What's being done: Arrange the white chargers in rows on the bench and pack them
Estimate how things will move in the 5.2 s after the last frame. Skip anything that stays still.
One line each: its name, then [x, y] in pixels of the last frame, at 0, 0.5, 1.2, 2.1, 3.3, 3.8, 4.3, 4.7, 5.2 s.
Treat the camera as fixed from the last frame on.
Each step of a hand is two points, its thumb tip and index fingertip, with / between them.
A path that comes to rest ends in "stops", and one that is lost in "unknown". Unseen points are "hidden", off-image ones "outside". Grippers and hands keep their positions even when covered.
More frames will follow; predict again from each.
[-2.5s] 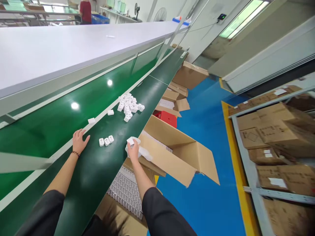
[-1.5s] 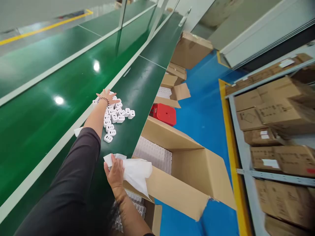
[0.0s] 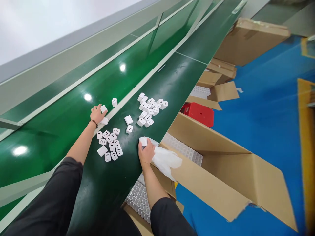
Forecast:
white wiping cloth: [165, 160] [166, 160] [167, 161] [166, 159] [166, 158] [165, 160] [167, 166] [165, 164] [165, 163]
white charger: hidden hidden hidden hidden [127, 104] [127, 104] [127, 104] [127, 104] [151, 112]
white charger: [103, 109] [106, 119] hidden hidden hidden hidden hidden hidden hidden
white charger: [114, 102] [114, 102] [121, 112] hidden hidden hidden hidden hidden hidden
pile of white chargers: [110, 142] [110, 142] [110, 142] [110, 142] [110, 142] [119, 140] [120, 144] [116, 139] [116, 139]
left hand: [108, 113]/[104, 107] [110, 124]/[109, 116] [125, 116]/[124, 109] [156, 108]/[153, 102] [167, 110]/[169, 98] [145, 123]/[149, 120] [135, 127]/[134, 119] [131, 101]/[126, 96] [158, 117]/[156, 112]

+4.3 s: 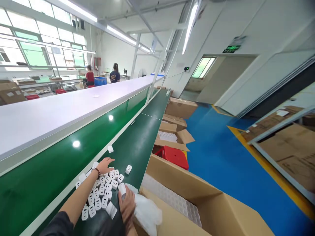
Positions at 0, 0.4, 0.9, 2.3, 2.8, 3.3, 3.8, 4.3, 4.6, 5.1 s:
white wiping cloth: [146, 213] [146, 212] [147, 212] outside hidden hidden hidden hidden hidden hidden
white charger: [122, 189] [122, 188] [121, 187] outside hidden hidden hidden hidden hidden hidden
white charger: [110, 149] [111, 146] [130, 153] outside outside hidden hidden hidden hidden hidden
pile of white chargers: [101, 188] [97, 181] stops
left hand: [115, 168]/[115, 160] [113, 144]/[109, 140] [134, 158]/[133, 154] outside unknown
right hand: [121, 191]/[122, 184] [120, 189]/[124, 184] [120, 189]/[124, 185] outside unknown

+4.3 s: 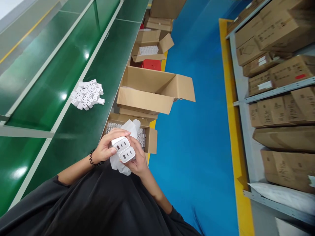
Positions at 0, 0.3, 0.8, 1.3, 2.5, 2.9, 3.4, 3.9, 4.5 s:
white wiping cloth: [122, 165] [121, 166] [122, 167] [123, 169] [138, 140] [141, 143] [139, 144] [130, 168] [125, 167]
white charger: [127, 155] [128, 155] [127, 155] [127, 157] [126, 150] [127, 147] [127, 144] [125, 144] [130, 148]
white charger: [121, 144] [121, 144] [119, 143] [117, 144] [120, 160] [122, 154] [123, 150] [123, 147] [127, 150]
left hand: [115, 150]/[128, 135] [117, 152]/[129, 135] [112, 140]/[126, 143] [112, 148]/[122, 137] [119, 174]/[132, 145] [120, 165]/[130, 144] [124, 161]/[129, 140] [125, 142]/[127, 147] [128, 148]/[130, 152]
right hand: [120, 160]/[127, 137] [120, 160]/[126, 137] [121, 162]/[123, 143] [120, 166]/[122, 145] [118, 164]/[132, 145] [117, 165]/[132, 145] [121, 160]/[131, 139] [126, 156]/[131, 146] [128, 153]/[128, 152]

